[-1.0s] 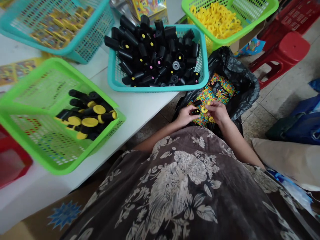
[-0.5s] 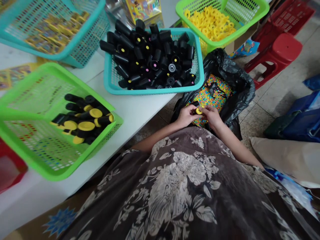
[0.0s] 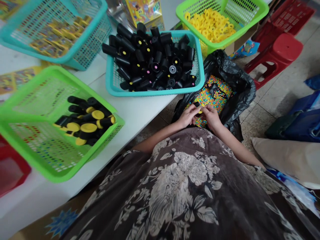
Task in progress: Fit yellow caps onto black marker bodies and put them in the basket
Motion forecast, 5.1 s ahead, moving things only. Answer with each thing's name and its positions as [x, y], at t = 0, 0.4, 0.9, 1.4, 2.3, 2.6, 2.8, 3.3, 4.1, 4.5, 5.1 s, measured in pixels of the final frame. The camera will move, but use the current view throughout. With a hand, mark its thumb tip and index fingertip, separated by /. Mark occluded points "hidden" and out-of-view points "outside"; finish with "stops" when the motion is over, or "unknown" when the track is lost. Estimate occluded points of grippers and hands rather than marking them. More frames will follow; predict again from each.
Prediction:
black marker body: hidden hidden hidden hidden hidden [203, 117] [204, 114] [200, 113] [196, 112] stops
right hand: [198, 106]/[204, 110] [201, 105]/[206, 111] [198, 113]/[200, 106] unknown

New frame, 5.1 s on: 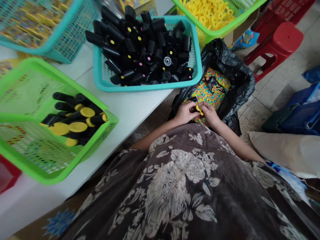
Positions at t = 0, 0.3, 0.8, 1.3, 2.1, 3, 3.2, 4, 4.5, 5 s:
black marker body: [194, 109] [195, 109] [198, 110] [199, 109] [197, 106] [95, 100] [40, 122] [70, 135] stops
yellow cap: [199, 109] [200, 110] [202, 109] [203, 107] [200, 101] [112, 98] [60, 115] [53, 140] stops
black marker body: [193, 99] [193, 99] [193, 99] [193, 99] [193, 99] [193, 99] [191, 101] [198, 106] [194, 109] [193, 111]
left hand: [199, 114]/[196, 110] [201, 102]/[196, 108] [203, 101]/[197, 107] [203, 99]/[199, 105] [200, 94]/[196, 104] [108, 97]/[97, 95] [57, 121]/[40, 120] [193, 113]/[192, 108] [197, 114]/[194, 110] [198, 115]/[195, 112]
right hand: [197, 104]/[198, 108] [198, 104]/[200, 106] [201, 102]/[203, 105] [205, 95]/[200, 108] [202, 105]/[201, 109] [200, 102]/[199, 99] [192, 105]/[190, 99] [193, 111]/[196, 105] [213, 113]/[211, 112] [211, 106]/[210, 105]

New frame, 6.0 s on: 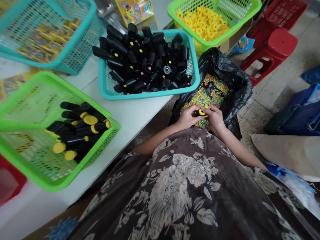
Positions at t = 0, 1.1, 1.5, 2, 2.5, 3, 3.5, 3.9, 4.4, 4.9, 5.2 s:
left hand: [205, 117]/[198, 115] [205, 119]/[196, 116] [204, 118]/[196, 115] [203, 109]/[196, 113] [206, 117]/[198, 114] stops
right hand: [200, 107]/[207, 113] [202, 107]/[207, 112] [199, 108]/[205, 113] [199, 107]/[203, 113] [200, 106]/[200, 112] [200, 105]/[202, 113] [200, 105]/[201, 112] [200, 104]/[202, 111] [201, 104]/[203, 111] stops

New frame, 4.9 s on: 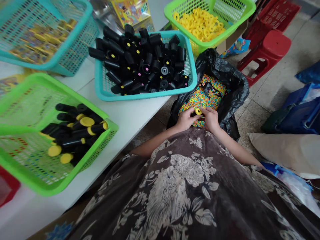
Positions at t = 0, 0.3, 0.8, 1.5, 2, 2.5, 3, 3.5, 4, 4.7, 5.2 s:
left hand: [205, 115]/[194, 117] [204, 115]/[194, 116] [204, 112]/[194, 115] [199, 110]/[193, 112] [197, 106]/[194, 113] [197, 105]/[194, 113] [195, 104]/[192, 114] [195, 105]/[196, 113] [191, 101]/[190, 118] [191, 100]/[193, 117] [199, 109]/[196, 114]
right hand: [198, 106]/[203, 112] [200, 104]/[203, 111] [197, 105]/[202, 112] [195, 106]/[200, 112] [195, 109]/[201, 112] [195, 110]/[198, 114] [192, 110]/[197, 114] [192, 113]/[198, 115] [190, 116]/[190, 113] [187, 121]/[192, 113] [190, 120]/[194, 116]

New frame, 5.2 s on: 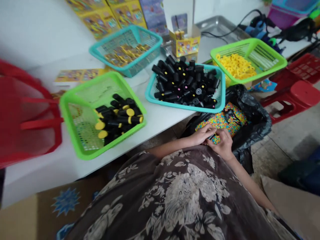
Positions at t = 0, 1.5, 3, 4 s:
handful of black marker bodies: hidden [185, 88] [187, 86] [237, 100]
left hand: [218, 129]/[214, 133] [188, 99]/[174, 82] [194, 97]/[181, 81] [241, 109]/[241, 85]
right hand: [207, 137]/[212, 134] [189, 80]/[197, 80] [181, 77]/[188, 83] [245, 93]/[246, 81]

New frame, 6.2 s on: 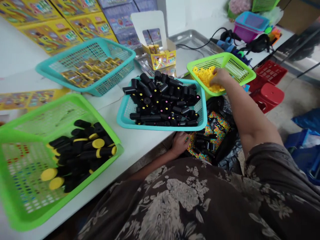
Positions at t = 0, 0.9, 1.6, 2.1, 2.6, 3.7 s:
left hand: [189, 137]/[189, 140] [200, 138]/[199, 136] [194, 153]/[199, 149] [192, 140]/[193, 139] [191, 148]/[194, 145] [198, 149]/[199, 142]

